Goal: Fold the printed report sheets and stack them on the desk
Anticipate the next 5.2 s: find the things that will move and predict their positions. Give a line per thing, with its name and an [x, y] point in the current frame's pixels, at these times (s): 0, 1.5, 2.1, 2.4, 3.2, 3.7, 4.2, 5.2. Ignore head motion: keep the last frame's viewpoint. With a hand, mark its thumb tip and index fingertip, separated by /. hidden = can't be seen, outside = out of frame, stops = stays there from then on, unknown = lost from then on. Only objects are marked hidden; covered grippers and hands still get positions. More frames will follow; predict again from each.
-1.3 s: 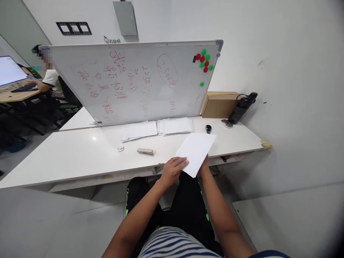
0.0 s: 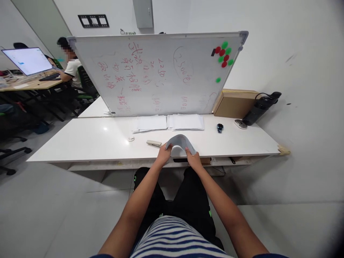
pale blue report sheets with red seal: [180, 142] [182, 144] [183, 171] [175, 161] [173, 159] stops
left hand: [172, 142]/[174, 143] [174, 147]/[173, 146] [158, 140]/[158, 137] [156, 138]/[158, 139] [157, 139]/[158, 140] [157, 130]/[158, 135] [164, 133]/[164, 138] [164, 136]/[165, 135]
right hand: [187, 147]/[185, 146] [188, 149]/[188, 146] [192, 174]/[191, 170] [184, 165]/[183, 162] [180, 164]/[179, 160] stops

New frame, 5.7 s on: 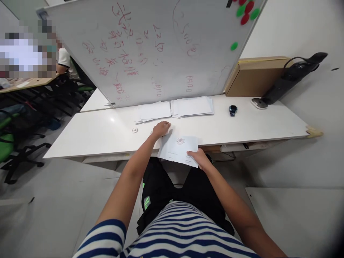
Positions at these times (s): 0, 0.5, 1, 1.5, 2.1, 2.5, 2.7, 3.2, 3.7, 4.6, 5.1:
pale blue report sheets with red seal: [179, 149] [179, 152] [178, 150] [190, 158] [192, 163] [192, 163] [191, 162] [173, 117] [156, 111] stops
left hand: [169, 123]/[169, 124] [143, 133]/[145, 132] stops
right hand: [187, 153]/[186, 150] [188, 155]/[187, 151] [187, 153]/[186, 151] [201, 160]/[200, 154] [204, 165]/[202, 156] [203, 165]/[201, 157] [201, 164]/[200, 155] [181, 123]/[183, 117] [163, 110]/[165, 105] [189, 119]/[187, 114] [189, 115]/[191, 116]

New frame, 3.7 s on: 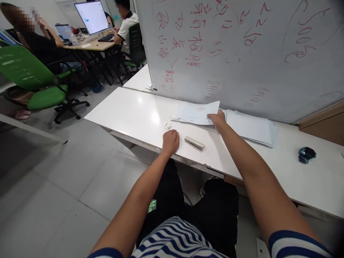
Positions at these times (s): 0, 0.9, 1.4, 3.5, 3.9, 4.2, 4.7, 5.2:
white printed report sheets: hidden hidden hidden [262, 134] [262, 134] [262, 134] [252, 128] [252, 129]
white paper sheet: [249, 127] [248, 126] [248, 127] [248, 167] [243, 162] [243, 162] [239, 161] [239, 161]
right hand: [207, 115]/[212, 110] [236, 138]/[234, 131] [239, 134]/[239, 135] [242, 181]/[236, 170] [225, 174]/[225, 165] [248, 162]/[244, 153] [252, 142]/[252, 134] [258, 144]/[250, 137]

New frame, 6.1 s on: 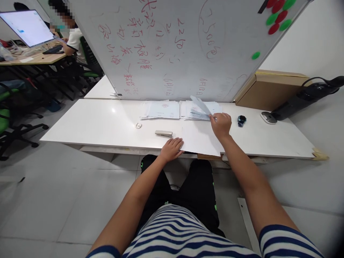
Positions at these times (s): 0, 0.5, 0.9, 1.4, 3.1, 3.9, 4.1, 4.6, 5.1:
white printed report sheets: [203, 108] [197, 133] [193, 154] [190, 155] [205, 156] [199, 141] [200, 144] [202, 138] [197, 134]
white paper sheet: [200, 138] [200, 138] [178, 158] [181, 163] hidden hidden hidden hidden hidden
left hand: [183, 152]/[184, 142] [171, 129]/[182, 129] [177, 143]/[182, 146] [186, 150]/[185, 153] [185, 149]/[179, 154] [189, 131]/[187, 133] [193, 140]/[190, 139] [188, 138]/[186, 134] [185, 136]/[182, 130]
right hand: [210, 116]/[212, 119] [212, 146]/[211, 147] [208, 161]/[208, 162] [206, 171]/[202, 162] [217, 159]/[220, 152] [211, 145]/[216, 136] [210, 148]/[215, 139] [217, 140]/[221, 132] [204, 139]/[206, 134]

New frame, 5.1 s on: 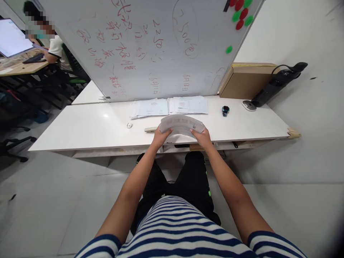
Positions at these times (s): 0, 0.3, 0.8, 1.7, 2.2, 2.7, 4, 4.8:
white printed report sheets: [182, 126] [181, 127] [179, 129] [181, 131] [178, 145] [177, 143] stops
left hand: [172, 129]/[169, 125] [171, 128]/[169, 126] [170, 129]/[168, 126] [169, 132]/[170, 133] [157, 124]/[158, 127] [157, 125]/[159, 125] [158, 125]/[159, 128] [163, 120]/[162, 121]
right hand: [190, 131]/[192, 126] [189, 130]/[190, 127] [186, 132]/[187, 130] [189, 135]/[190, 133] [187, 146]/[187, 145] [184, 145]/[185, 142] stops

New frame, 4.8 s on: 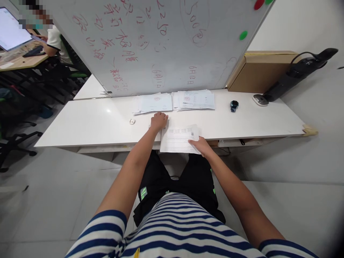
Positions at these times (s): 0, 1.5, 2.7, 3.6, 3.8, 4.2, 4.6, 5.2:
white printed report sheets: [180, 138] [203, 135] [191, 141] [189, 141] [189, 142] [177, 115] [150, 100] [151, 102]
left hand: [167, 115]/[166, 116] [150, 125]/[151, 125] [156, 124]/[148, 125] [155, 124]/[150, 123] stops
right hand: [189, 140]/[188, 137] [212, 139]/[213, 136] [202, 142]/[203, 140] [200, 142]/[201, 138] [199, 143]/[200, 140] [189, 119]/[192, 116] [162, 103]/[164, 100] [176, 100]/[176, 95]

